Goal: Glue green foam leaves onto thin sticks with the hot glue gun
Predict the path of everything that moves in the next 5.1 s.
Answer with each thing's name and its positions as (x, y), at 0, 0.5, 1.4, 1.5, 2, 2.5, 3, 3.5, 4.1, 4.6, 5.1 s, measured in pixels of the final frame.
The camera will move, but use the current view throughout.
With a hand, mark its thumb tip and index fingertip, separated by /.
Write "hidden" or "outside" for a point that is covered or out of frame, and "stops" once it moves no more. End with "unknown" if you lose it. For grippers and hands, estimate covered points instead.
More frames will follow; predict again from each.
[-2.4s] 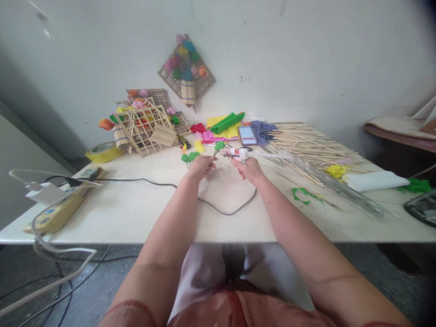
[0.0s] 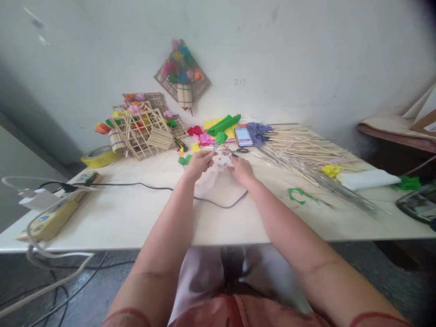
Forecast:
white hot glue gun: (223, 161) (223, 164) (234, 166) stops
green leaf on a thin stick: (220, 139) (228, 147) (237, 156) (237, 156) (237, 157) (236, 157) (240, 153) (241, 153) (235, 153) (241, 154) (241, 153)
left hand: (215, 153)/(217, 155) (221, 159)/(219, 164) (226, 167)/(225, 170) (226, 167)/(225, 171) (228, 163)/(228, 172) (229, 166)/(228, 172) (229, 161)/(228, 167) (230, 164)/(226, 164) (229, 161)/(228, 167) (232, 166)/(231, 170) (231, 163)/(232, 170)
right hand: (226, 165)/(230, 158) (233, 164)/(229, 160) (233, 155)/(236, 160) (233, 156)/(237, 161) (232, 157)/(236, 161) (231, 158)/(235, 160) (236, 153)/(240, 156) (238, 152)/(242, 156) (238, 155)/(235, 144) (235, 158)/(237, 154) (236, 155)/(238, 153)

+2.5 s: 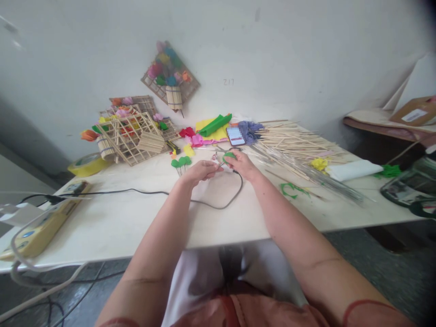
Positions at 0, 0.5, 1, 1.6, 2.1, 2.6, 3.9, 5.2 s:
left hand: (221, 166)/(222, 172) (221, 161)/(221, 167) (223, 163)/(219, 164) (221, 161)/(221, 167) (225, 166)/(224, 170) (223, 163)/(225, 169) (219, 163)/(218, 164) (221, 166)/(222, 168)
right hand: (223, 157)/(227, 160) (227, 152)/(232, 155) (229, 151)/(234, 155) (229, 155)/(227, 144) (227, 158)/(229, 154) (228, 155)/(230, 152) (227, 153)/(229, 156) (228, 159)/(225, 149)

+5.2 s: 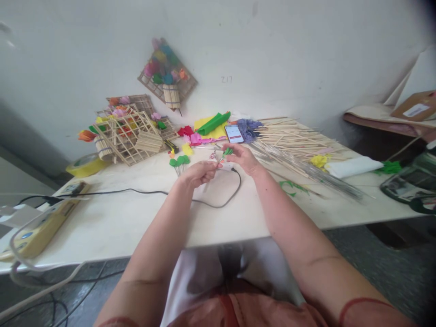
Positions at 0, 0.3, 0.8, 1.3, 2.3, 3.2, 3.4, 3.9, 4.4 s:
right hand: (225, 157)/(223, 147) (224, 156)/(226, 153) (225, 152)/(229, 153) (225, 151)/(231, 156) (223, 150)/(225, 152) (226, 154)/(225, 145) (226, 157)/(226, 152) (225, 157)/(228, 156) (225, 155)/(229, 157)

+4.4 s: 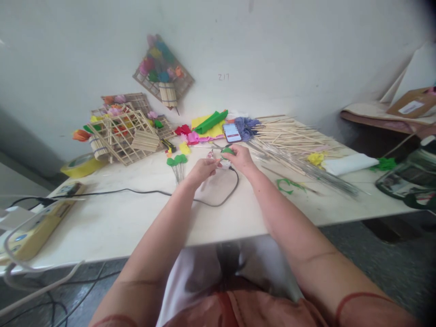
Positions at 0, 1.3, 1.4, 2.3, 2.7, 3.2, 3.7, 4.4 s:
white hot glue gun: (222, 163) (222, 163) (222, 163) (222, 163) (222, 163) (209, 163) (229, 144) (225, 149)
green leaf on a thin stick: (227, 151) (228, 150) (227, 150) (229, 148) (219, 144) (201, 143) (198, 144) (201, 147)
left hand: (221, 162)/(222, 168) (217, 160)/(216, 162) (217, 159)/(217, 164) (222, 161)/(223, 164) (214, 155)/(214, 159) (199, 153)/(202, 156) (198, 155)/(199, 157) (200, 158)/(201, 158)
right hand: (222, 154)/(226, 156) (222, 151)/(225, 152) (222, 150)/(224, 148) (222, 150)/(228, 150) (220, 149)/(221, 144) (220, 169)/(217, 160) (225, 154)/(225, 154) (219, 160)/(226, 165)

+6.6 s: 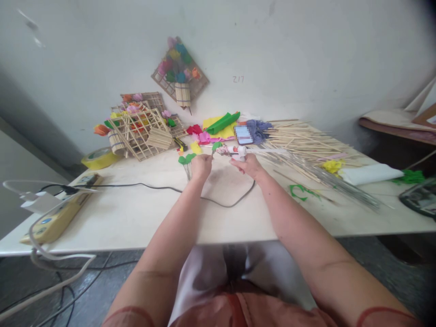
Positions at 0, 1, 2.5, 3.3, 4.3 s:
white hot glue gun: (238, 152) (242, 150) (223, 162) (237, 162) (237, 162)
green leaf on a thin stick: (216, 147) (213, 145) (226, 145) (231, 151) (237, 154)
left hand: (211, 157)/(213, 160) (212, 156)/(213, 157) (217, 155)/(217, 157) (221, 158)/(220, 159) (227, 162)/(226, 168)
right hand: (230, 162)/(234, 163) (233, 160)/(235, 162) (226, 167)/(226, 160) (239, 150)/(234, 154) (236, 153)/(238, 158)

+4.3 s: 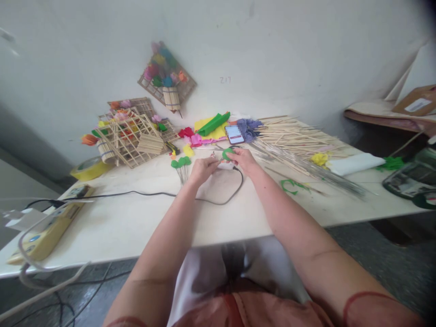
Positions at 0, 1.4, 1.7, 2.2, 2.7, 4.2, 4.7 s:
left hand: (218, 163)/(218, 169) (224, 174)/(230, 177) (226, 175)/(227, 180) (223, 164)/(221, 170) (219, 165)/(216, 172) (218, 164)/(215, 168) (218, 164)/(215, 168)
right hand: (226, 153)/(229, 158) (229, 161)/(228, 161) (231, 161)/(229, 159) (235, 146)/(231, 145) (234, 147)/(235, 151) (227, 156)/(226, 159) (227, 156)/(228, 159)

